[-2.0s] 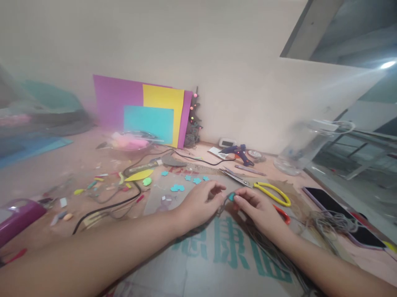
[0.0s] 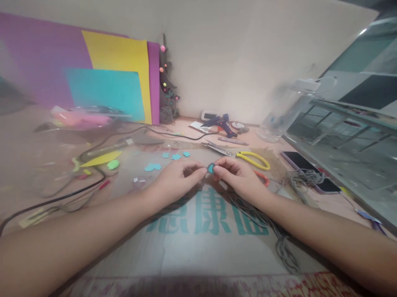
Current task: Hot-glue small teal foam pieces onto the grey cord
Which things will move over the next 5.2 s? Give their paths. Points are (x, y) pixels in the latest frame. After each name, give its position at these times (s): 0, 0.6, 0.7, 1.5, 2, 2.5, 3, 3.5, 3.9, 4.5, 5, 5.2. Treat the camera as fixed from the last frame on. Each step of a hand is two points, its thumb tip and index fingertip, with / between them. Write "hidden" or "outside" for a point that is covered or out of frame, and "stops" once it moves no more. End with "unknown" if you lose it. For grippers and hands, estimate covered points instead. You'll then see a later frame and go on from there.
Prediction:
small teal foam heart: (211, 168) (211, 169) (212, 168) (208, 177) (210, 171) (209, 170) (210, 169) (208, 169) (210, 169) (209, 171) stops
left hand: (207, 170)/(207, 180) (208, 174)/(207, 180) (210, 173)/(211, 173) (208, 171)/(204, 177) (207, 167)/(207, 173) (207, 176)/(205, 182) (210, 174)/(210, 175) (208, 173)/(203, 179) (204, 163)/(207, 167) (202, 162)/(198, 170) (203, 164)/(201, 162) (200, 159)/(203, 163)

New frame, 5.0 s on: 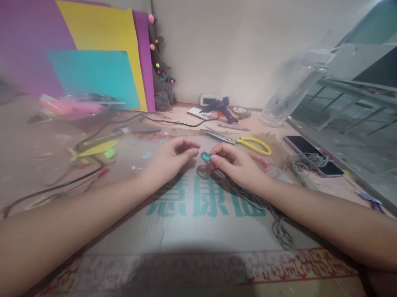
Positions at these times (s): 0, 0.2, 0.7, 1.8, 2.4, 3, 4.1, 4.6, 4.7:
left hand: (200, 150)/(198, 148) (197, 145)/(200, 148) (205, 155)/(199, 164) (205, 157)/(199, 162) (205, 159)/(202, 162) (205, 155)/(200, 161) (207, 157)/(200, 164) (207, 160)/(201, 165) (207, 161)/(203, 161)
right hand: (209, 158)/(212, 162) (208, 159)/(212, 162) (212, 152)/(212, 160) (210, 155)/(212, 161) (210, 159)/(211, 163) (207, 159)/(208, 161) (214, 147)/(212, 156) (210, 154)/(213, 160) (212, 151)/(215, 159)

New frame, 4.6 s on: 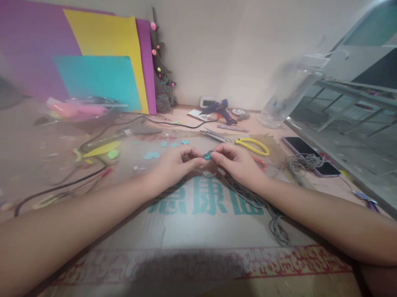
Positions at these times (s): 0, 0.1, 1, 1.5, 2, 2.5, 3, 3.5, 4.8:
right hand: (209, 154)/(212, 160) (211, 152)/(214, 159) (207, 159)/(210, 162) (208, 158)/(209, 162) (208, 158)/(209, 161) (210, 153)/(211, 161) (204, 163)/(206, 159) (207, 158)/(210, 162) (209, 154)/(210, 160)

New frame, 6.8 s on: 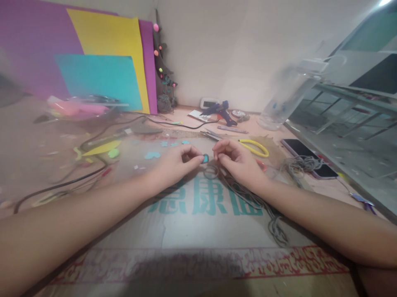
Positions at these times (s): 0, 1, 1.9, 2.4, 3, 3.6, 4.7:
right hand: (220, 158)/(215, 152) (220, 146)/(218, 143) (207, 157)/(211, 163) (205, 163)/(205, 161) (206, 160)/(208, 163) (212, 149)/(210, 157) (208, 155)/(209, 159)

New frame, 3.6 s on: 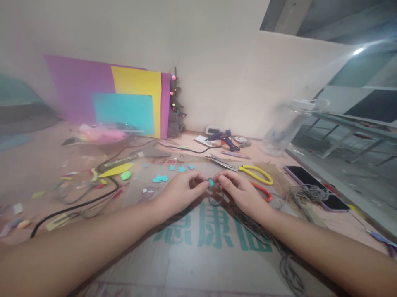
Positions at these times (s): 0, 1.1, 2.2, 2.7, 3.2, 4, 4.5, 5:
small teal foam heart: (211, 182) (210, 181) (208, 179) (207, 178) (206, 177) (199, 142) (202, 149) (208, 157)
grey cord: (261, 234) (261, 235) (258, 230) (260, 227) (260, 226) (266, 230) (266, 233) (262, 230)
scissors with yellow and orange handles: (239, 170) (239, 170) (239, 170) (239, 172) (235, 170) (252, 148) (248, 156) (244, 161)
left hand: (209, 183)/(205, 190) (210, 182)/(204, 189) (209, 181)/(203, 187) (209, 180)/(200, 186) (207, 178)/(200, 183) (202, 143)/(198, 151) (206, 150)/(201, 157) (212, 164)/(207, 166)
right hand: (218, 176)/(215, 183) (214, 182)/(214, 185) (220, 178)/(214, 169) (250, 178)/(242, 166) (246, 181)/(236, 165) (244, 160)/(246, 142) (240, 168)/(240, 147) (235, 174)/(235, 154)

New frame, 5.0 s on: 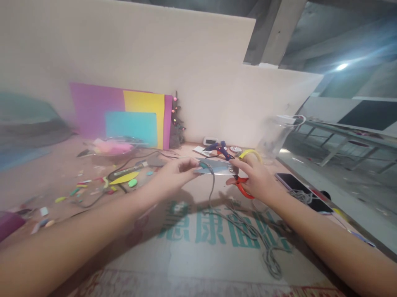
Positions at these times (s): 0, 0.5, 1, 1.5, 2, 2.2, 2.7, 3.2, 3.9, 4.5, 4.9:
small teal foam heart: (202, 165) (204, 166) (203, 166) (202, 168) (201, 169) (201, 169) (202, 173) (204, 176) (205, 186) stops
scissors with yellow and orange handles: (233, 168) (234, 170) (233, 171) (234, 171) (233, 171) (233, 171) (233, 172) (230, 170) (225, 175) stops
left hand: (205, 171)/(201, 173) (206, 173)/(203, 173) (208, 173)/(204, 174) (206, 172)/(201, 174) (206, 172)/(202, 174) (206, 173)/(203, 174) (205, 171)/(202, 173) (207, 177)/(200, 184) (207, 188)/(202, 193) stops
right hand: (226, 180)/(226, 163) (227, 180)/(228, 164) (227, 181)/(228, 164) (229, 181)/(230, 165) (227, 182)/(229, 166) (227, 183)/(230, 167) (227, 181)/(228, 168) (230, 177)/(228, 164) (208, 193)/(204, 186) (244, 155)/(248, 172) (211, 184)/(210, 182)

